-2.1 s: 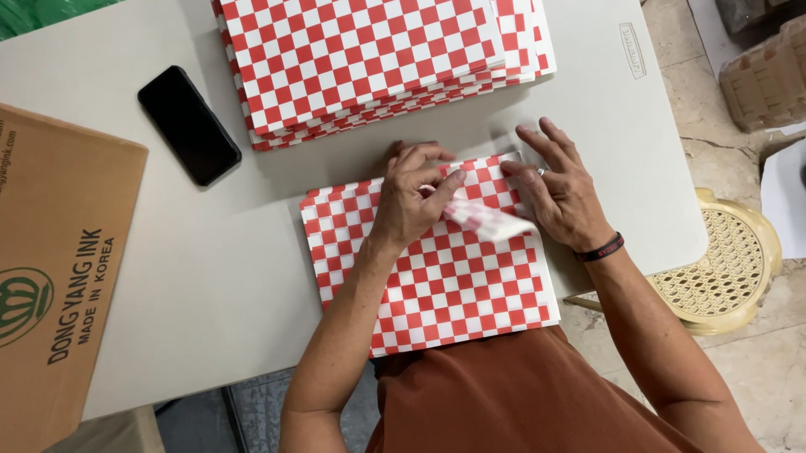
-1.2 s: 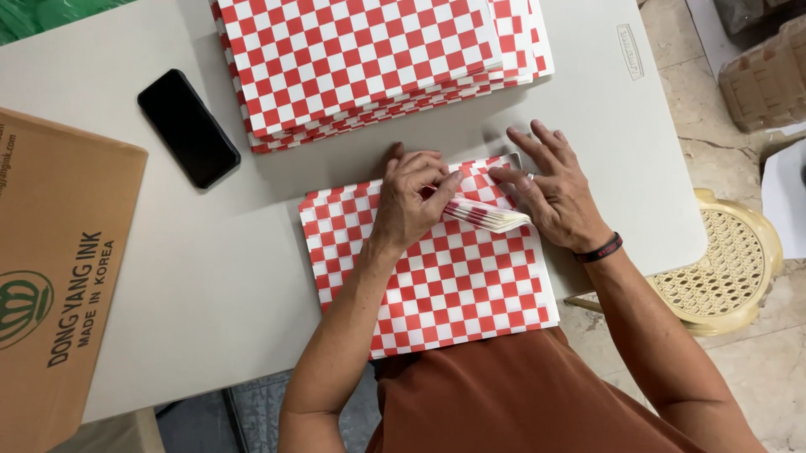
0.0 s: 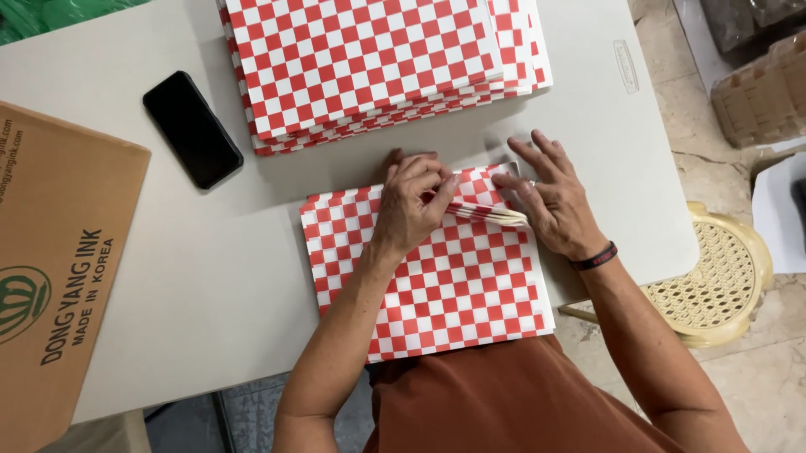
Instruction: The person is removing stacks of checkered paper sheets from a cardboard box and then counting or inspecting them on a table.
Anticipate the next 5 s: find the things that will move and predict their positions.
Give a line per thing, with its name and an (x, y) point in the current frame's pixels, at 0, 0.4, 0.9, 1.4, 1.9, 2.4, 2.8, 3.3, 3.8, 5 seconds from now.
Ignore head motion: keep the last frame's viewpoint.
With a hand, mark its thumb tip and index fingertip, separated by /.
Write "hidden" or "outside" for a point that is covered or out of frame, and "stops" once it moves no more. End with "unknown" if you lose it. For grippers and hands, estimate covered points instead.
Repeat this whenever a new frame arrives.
left hand: (460, 179)/(442, 200) (457, 181)/(439, 204) (457, 188)/(447, 190) (459, 185)/(446, 198) (463, 184)/(442, 206) (462, 188)/(447, 199) (464, 201)/(459, 196) (463, 189)/(462, 181) (457, 184)/(445, 210) (467, 189)/(449, 202)
right hand: (523, 183)/(495, 177) (543, 172)/(508, 169) (521, 181)/(496, 175) (541, 172)/(508, 170) (529, 180)/(500, 173) (493, 202)/(503, 210) (498, 200)/(515, 212) (507, 199)/(509, 204) (523, 188)/(502, 172) (527, 183)/(496, 171)

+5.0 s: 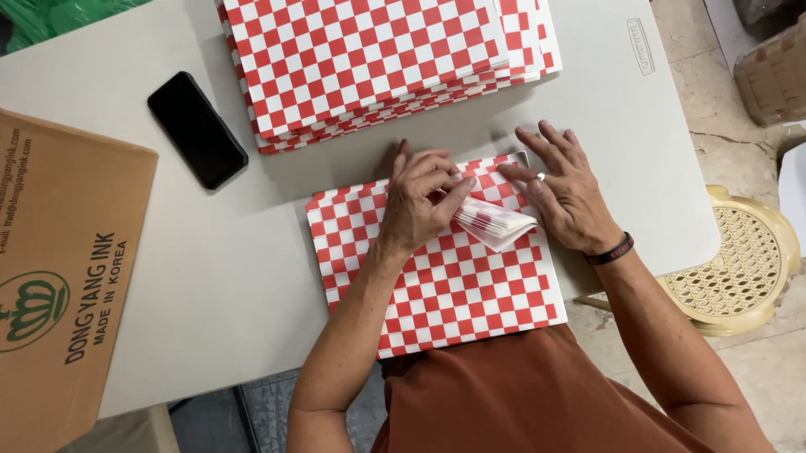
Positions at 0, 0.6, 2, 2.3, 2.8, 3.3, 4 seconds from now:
left hand: (472, 183)/(455, 196) (473, 184)/(453, 202) (472, 185)/(453, 201) (471, 184)/(461, 190) (472, 193)/(472, 179) (478, 200)/(473, 195) (475, 206)/(473, 203)
right hand: (534, 176)/(502, 164) (532, 174)/(504, 167) (531, 175)/(503, 165) (529, 183)/(530, 149) (499, 189)/(508, 195) (500, 194)/(518, 200) (507, 188)/(520, 197)

